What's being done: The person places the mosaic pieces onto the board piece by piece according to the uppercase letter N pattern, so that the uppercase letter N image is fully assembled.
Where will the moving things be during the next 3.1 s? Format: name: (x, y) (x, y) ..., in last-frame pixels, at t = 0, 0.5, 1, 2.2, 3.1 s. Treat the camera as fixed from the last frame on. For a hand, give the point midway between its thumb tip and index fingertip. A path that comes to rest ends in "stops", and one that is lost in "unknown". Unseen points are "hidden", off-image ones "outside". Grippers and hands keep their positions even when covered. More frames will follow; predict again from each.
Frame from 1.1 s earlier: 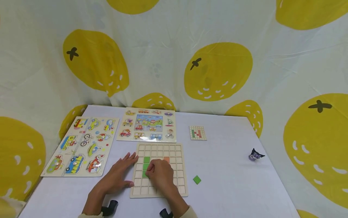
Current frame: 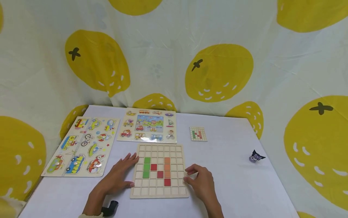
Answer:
green square mosaic tile: (197, 180) (197, 179) (196, 180) (150, 182) (145, 182)
right hand: (188, 177) (201, 182) (199, 182) (155, 183) (152, 179)

